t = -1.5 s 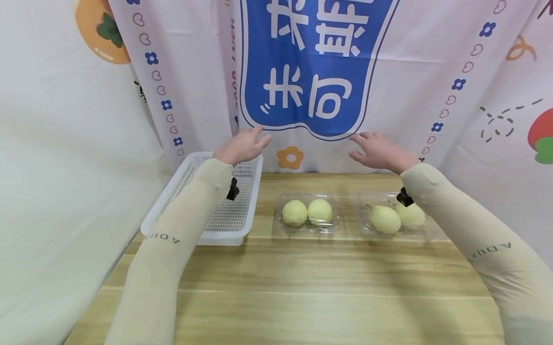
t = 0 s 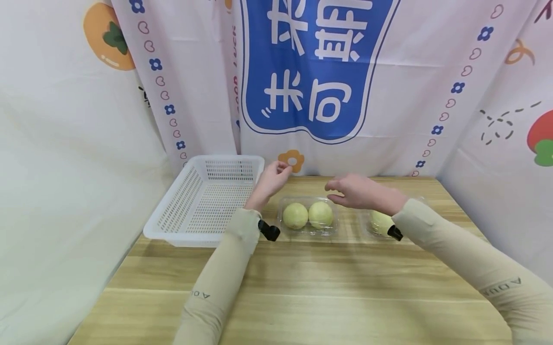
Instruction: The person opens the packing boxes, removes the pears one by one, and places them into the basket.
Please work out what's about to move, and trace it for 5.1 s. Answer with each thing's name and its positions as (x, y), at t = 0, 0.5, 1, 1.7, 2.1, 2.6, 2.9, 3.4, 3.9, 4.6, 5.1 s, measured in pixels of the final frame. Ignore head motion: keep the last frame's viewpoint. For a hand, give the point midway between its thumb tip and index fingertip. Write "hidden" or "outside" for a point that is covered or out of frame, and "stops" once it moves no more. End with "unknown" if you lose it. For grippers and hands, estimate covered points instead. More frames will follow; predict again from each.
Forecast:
left hand: (283, 168) (287, 181) (285, 190) (275, 196) (273, 196) (272, 199) (272, 199) (272, 199) (272, 199) (272, 201) (273, 206)
right hand: (321, 197) (315, 210) (311, 220) (306, 226) (305, 227) (305, 231) stops

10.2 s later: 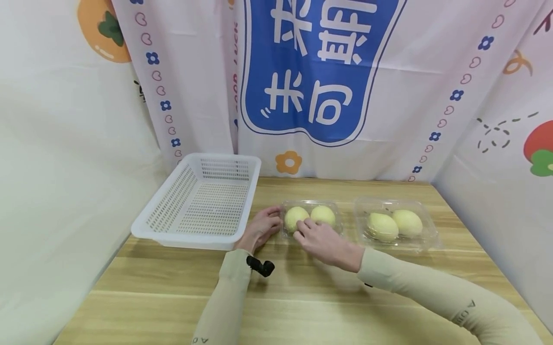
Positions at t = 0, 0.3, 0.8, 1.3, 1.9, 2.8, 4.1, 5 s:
right hand: (298, 236) (297, 237) (296, 238) (296, 237) (297, 237) (296, 236) (298, 223) (297, 195)

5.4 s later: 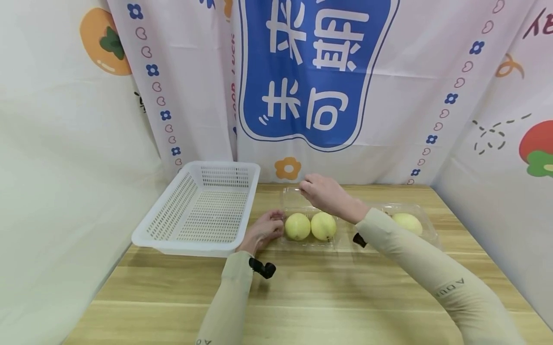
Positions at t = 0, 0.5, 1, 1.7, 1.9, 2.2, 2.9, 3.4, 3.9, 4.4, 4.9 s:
left hand: (275, 220) (276, 220) (276, 218) (276, 219) (276, 218) (276, 218) (276, 217) (279, 208) (281, 199) (263, 182) (237, 169)
right hand: (294, 193) (295, 189) (293, 176) (292, 171) (292, 175) (292, 179) (294, 192) (292, 198) (295, 199) (299, 203) (299, 209)

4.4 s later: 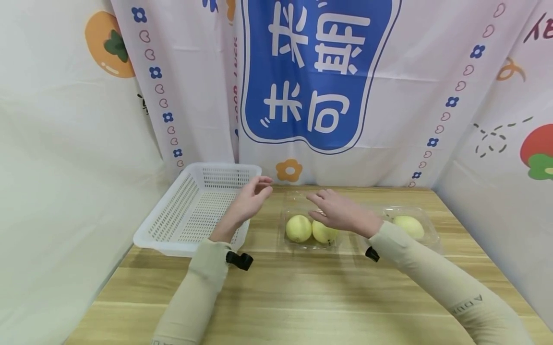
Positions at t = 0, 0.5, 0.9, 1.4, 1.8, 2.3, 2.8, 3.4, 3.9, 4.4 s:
left hand: (265, 183) (238, 171) (211, 172) (176, 180) (163, 190) (153, 198) (154, 199) (160, 201) (165, 201) (165, 201)
right hand: (300, 205) (300, 211) (300, 215) (303, 219) (304, 222) (303, 223) (303, 224) (302, 228) (302, 230) (301, 232)

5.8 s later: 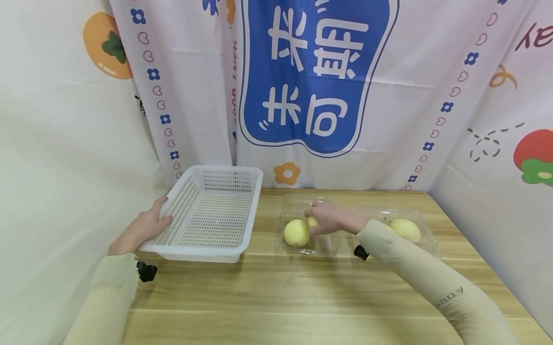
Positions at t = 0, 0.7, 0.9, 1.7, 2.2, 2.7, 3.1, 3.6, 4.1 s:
pale yellow pear: (317, 222) (289, 206) (276, 199) (240, 192) (224, 195) (210, 204) (208, 209) (216, 213) (216, 213)
right hand: (302, 227) (271, 211) (261, 206) (219, 193) (204, 198) (190, 205) (187, 209) (195, 210) (199, 201)

